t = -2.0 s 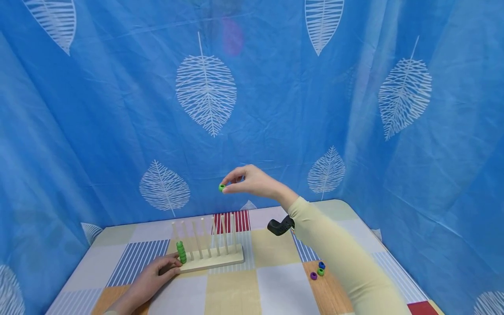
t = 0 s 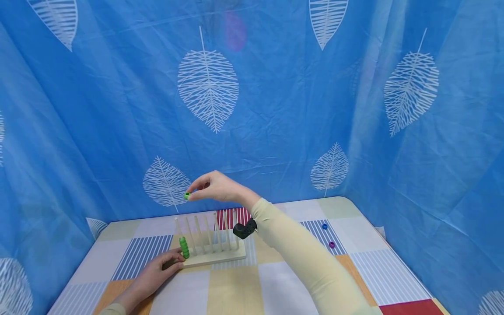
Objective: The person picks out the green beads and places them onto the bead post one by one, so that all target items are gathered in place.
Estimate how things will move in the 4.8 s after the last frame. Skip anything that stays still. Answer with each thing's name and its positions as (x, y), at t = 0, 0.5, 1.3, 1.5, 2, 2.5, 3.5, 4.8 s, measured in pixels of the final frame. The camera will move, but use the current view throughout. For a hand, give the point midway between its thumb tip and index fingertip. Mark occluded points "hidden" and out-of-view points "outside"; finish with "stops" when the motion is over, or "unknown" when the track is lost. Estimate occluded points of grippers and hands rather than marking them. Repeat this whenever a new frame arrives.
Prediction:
green bead: (187, 196) (182, 200) (174, 210) (174, 212) (174, 214) (174, 216) (182, 234) (182, 234)
right hand: (188, 197) (183, 201) (175, 211) (175, 213) (174, 216) (175, 217) (179, 213) (254, 208)

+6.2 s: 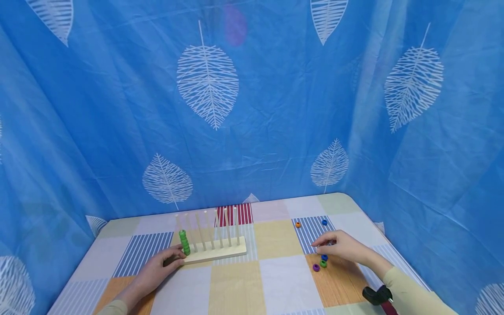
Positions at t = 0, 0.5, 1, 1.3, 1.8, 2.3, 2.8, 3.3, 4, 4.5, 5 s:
green bead: (324, 264) (324, 264) (324, 263) (324, 265) (325, 267) (325, 268) (326, 268) (325, 268) (325, 268) (326, 267) (326, 245)
right hand: (317, 249) (324, 261) (325, 264) (326, 266) (327, 267) (327, 268) (328, 269) (328, 269) (328, 269) (329, 267) (329, 246)

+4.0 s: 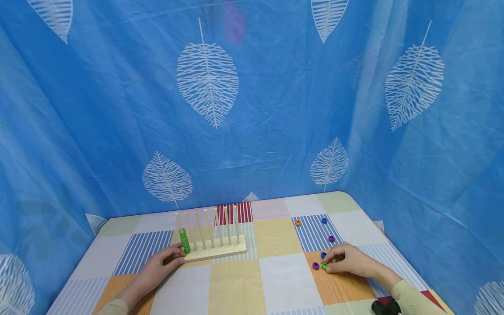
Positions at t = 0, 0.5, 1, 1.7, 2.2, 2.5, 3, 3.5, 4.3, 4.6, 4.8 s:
green bead: (324, 266) (325, 265) (326, 244) (316, 217) (305, 197) (299, 188) (284, 179) (267, 177) (242, 184) (232, 186) (226, 186)
right hand: (327, 267) (328, 265) (329, 245) (319, 218) (309, 199) (302, 190) (287, 181) (269, 179) (244, 185) (234, 187) (229, 188)

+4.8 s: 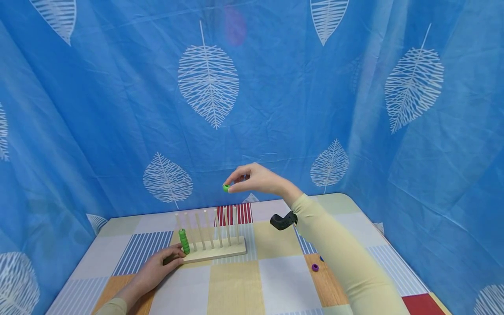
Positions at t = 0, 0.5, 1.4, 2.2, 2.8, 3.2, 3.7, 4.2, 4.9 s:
green bead: (226, 187) (212, 190) (194, 197) (187, 199) (183, 201) (179, 205) (176, 207) (177, 209) (175, 211)
right hand: (228, 189) (214, 191) (195, 198) (189, 199) (184, 202) (180, 206) (177, 208) stops

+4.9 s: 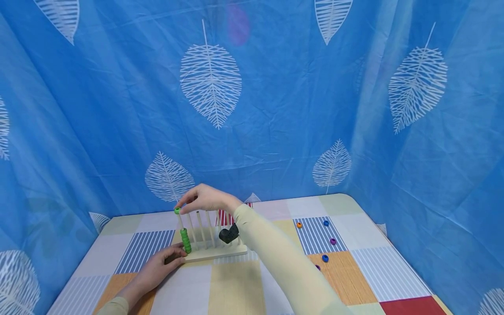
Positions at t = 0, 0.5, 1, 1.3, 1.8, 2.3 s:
green bead: (177, 211) (177, 213) (178, 214) (178, 214) (182, 227) (182, 227)

